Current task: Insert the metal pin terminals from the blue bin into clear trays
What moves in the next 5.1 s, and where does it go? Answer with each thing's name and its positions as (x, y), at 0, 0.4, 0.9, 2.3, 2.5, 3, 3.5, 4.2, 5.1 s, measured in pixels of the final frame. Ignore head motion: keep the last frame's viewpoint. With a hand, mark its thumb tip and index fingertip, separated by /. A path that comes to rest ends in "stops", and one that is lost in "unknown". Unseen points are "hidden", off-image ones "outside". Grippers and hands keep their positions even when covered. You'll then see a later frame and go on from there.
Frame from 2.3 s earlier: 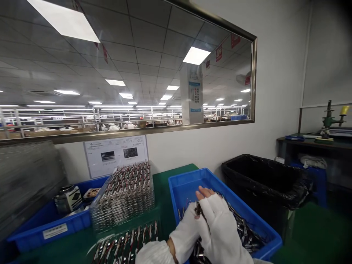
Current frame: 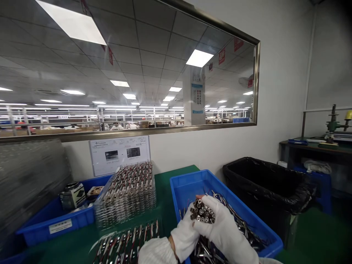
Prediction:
left hand: (205, 214)/(204, 198) (206, 216)/(203, 197) (208, 217)/(205, 196) (204, 205)/(208, 209) (204, 206)/(207, 209) (204, 205)/(209, 210) (199, 204)/(203, 206) (208, 209)/(208, 198) (204, 211)/(204, 196)
right hand: (199, 221)/(198, 198) (200, 221)/(197, 199) (199, 219)/(198, 199) (200, 227)/(194, 211) (201, 229)/(194, 209) (202, 225)/(195, 213) (201, 223)/(195, 208) (209, 205)/(201, 199) (208, 213)/(199, 205)

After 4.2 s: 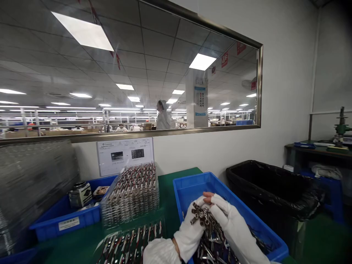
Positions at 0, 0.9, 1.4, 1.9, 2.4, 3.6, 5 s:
bunch of metal pin terminals: (202, 216) (201, 214) (208, 213) (208, 216) (214, 217) (214, 219) (211, 221)
left hand: (211, 210)/(211, 199) (207, 212)/(207, 197) (216, 216)/(219, 213) (222, 226)/(226, 225) (224, 229)/(231, 228) (228, 238)/(235, 228) (226, 243)/(236, 247)
right hand: (212, 206)/(205, 200) (211, 214)/(203, 206) (219, 198)/(212, 192) (217, 197)/(216, 188) (226, 192)/(216, 190) (224, 198)/(212, 197) (222, 201)/(211, 203)

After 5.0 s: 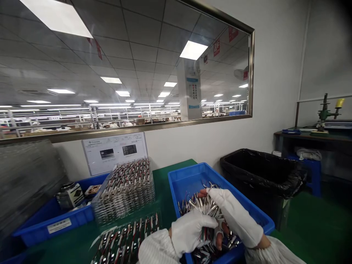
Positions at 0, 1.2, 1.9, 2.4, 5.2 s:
bunch of metal pin terminals: (203, 210) (199, 196) (180, 214) outside outside
clear plastic tray: (20, 150) (20, 150) (20, 150) (20, 150) outside
right hand: (214, 189)/(204, 193) (212, 191)/(205, 183) (190, 214)/(186, 206) outside/(152, 263) outside

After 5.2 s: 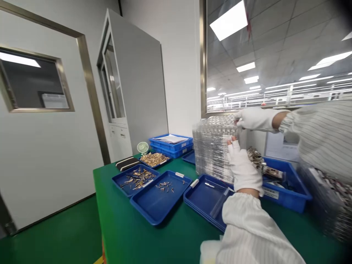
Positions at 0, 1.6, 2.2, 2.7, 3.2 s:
bunch of metal pin terminals: (254, 159) outside outside hidden outside

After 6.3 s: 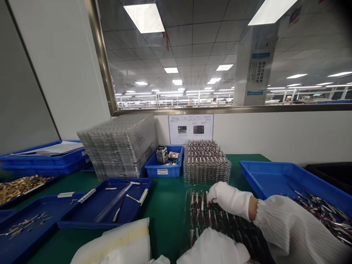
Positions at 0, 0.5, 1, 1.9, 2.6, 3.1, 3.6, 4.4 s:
bunch of metal pin terminals: hidden hidden (207, 210) (199, 204) stops
left hand: (235, 244)/(228, 253) (238, 246)/outside (218, 210)/(225, 222) (209, 209)/(213, 208) (210, 206)/(215, 208) (211, 206)/(216, 209) (212, 209)/(216, 214) (211, 202)/(217, 208)
right hand: (213, 199)/(210, 204) (211, 207)/(198, 202) (209, 180)/(199, 190) (211, 195)/(208, 196) (223, 196)/(217, 192) (223, 190)/(221, 187) (211, 205)/(205, 208) (214, 197)/(209, 196)

